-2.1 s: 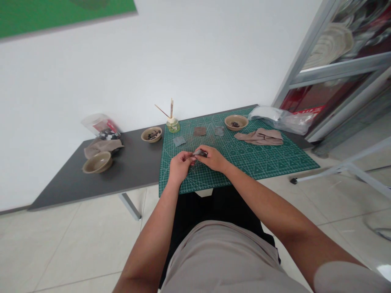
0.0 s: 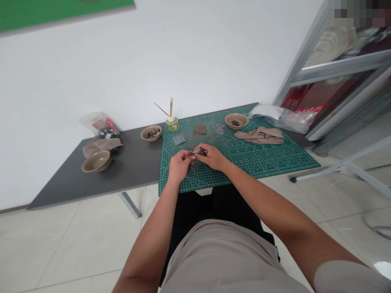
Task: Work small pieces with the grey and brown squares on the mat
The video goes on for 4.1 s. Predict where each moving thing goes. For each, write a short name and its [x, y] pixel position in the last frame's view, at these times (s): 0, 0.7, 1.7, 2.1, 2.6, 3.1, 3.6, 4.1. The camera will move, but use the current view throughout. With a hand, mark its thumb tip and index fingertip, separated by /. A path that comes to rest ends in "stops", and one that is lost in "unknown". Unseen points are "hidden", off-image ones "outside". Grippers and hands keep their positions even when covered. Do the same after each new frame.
grey sandpaper square: [199, 151] [198, 151] [199, 151] [200, 151] [213, 142] [201, 154] [200, 155] [204, 155]
small dark wooden piece: [191, 153] [191, 153] [192, 153] [192, 154] [191, 154] [189, 153] [193, 154] [206, 145]
left hand: [194, 157]/[194, 155] [195, 157]/[194, 155] [195, 157]/[194, 155] [195, 157]/[194, 155] [194, 156]/[193, 152] [190, 153]/[185, 151] [195, 156]/[190, 157] [202, 162]/[206, 157]
right hand: [196, 156]/[195, 155] [196, 156]/[195, 154] [196, 156]/[195, 155] [195, 156]/[195, 155] [204, 142]/[205, 142] [200, 146]/[202, 136] [195, 159]/[190, 154] [207, 142]/[205, 138]

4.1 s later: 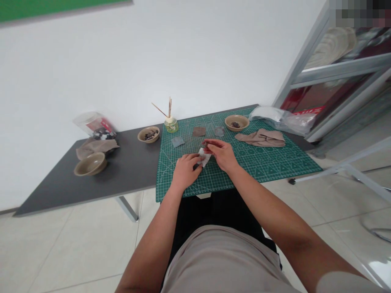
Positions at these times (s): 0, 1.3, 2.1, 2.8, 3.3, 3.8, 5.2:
grey sandpaper square: [203, 158] [190, 165] stops
small dark wooden piece: [206, 147] [195, 160] [200, 160] [200, 162] stops
left hand: [201, 165]/[205, 160] [192, 167]/[193, 162] stops
right hand: [207, 144]/[205, 141] [194, 166]/[192, 161] [196, 165]/[195, 164] [196, 166]/[194, 166] [195, 165]/[192, 166] [193, 166]/[190, 169] [194, 165]/[193, 166]

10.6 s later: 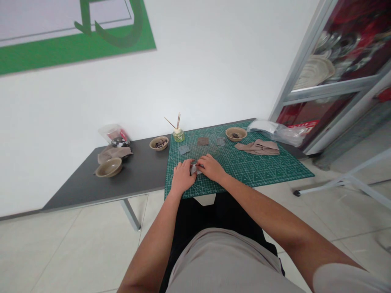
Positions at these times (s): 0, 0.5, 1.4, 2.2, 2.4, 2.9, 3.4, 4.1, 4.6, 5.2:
grey sandpaper square: [194, 168] [195, 169] [194, 169] [196, 169] [195, 169] [196, 170] [195, 171] [200, 159] [204, 160] [190, 166]
small dark wooden piece: [199, 166] [202, 166] [200, 166] [202, 165] [201, 167] [197, 166] [183, 167] stops
left hand: [194, 172]/[194, 162] [195, 172]/[194, 167] [195, 172]/[194, 168] [195, 173]/[195, 168] [195, 172]/[195, 168] [196, 169]/[195, 167] [187, 166]/[186, 166] stops
right hand: [197, 167]/[198, 168] [199, 167]/[200, 168] [197, 169]/[199, 170] [199, 166]/[200, 167] [198, 169]/[199, 170] [198, 168]/[196, 164] [197, 171]/[197, 166] [201, 160]/[203, 160] [203, 161]/[202, 161] [195, 172]/[185, 165]

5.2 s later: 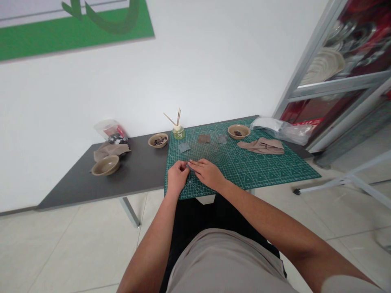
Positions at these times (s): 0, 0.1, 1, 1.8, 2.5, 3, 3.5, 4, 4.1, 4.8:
grey sandpaper square: [191, 164] [192, 163] [199, 163] [189, 141] [191, 142] [193, 142] [193, 142] hidden hidden hidden
blue-grey sandpaper square: [184, 147] [184, 147] [184, 147] [184, 147] hidden hidden hidden [177, 153] [177, 152] [176, 158]
small dark wooden piece: [186, 166] [185, 165] [186, 164] [185, 165] [183, 163] [181, 163] [178, 163] [176, 159] [175, 160] [174, 163]
left hand: [188, 166]/[188, 167] [188, 165]/[188, 167] [189, 165]/[190, 162] [188, 165]/[188, 163] [186, 164]/[186, 162] [184, 163]/[182, 161] [183, 161]/[181, 162] [178, 159]/[177, 161] stops
right hand: [195, 171]/[185, 164] [197, 170]/[187, 162] [200, 163]/[197, 157] [189, 142]/[185, 137] [177, 153]/[178, 148] [176, 144]/[175, 145] [180, 147]/[179, 144] [175, 149]/[177, 147] [177, 147]/[178, 146] [178, 156]/[178, 155]

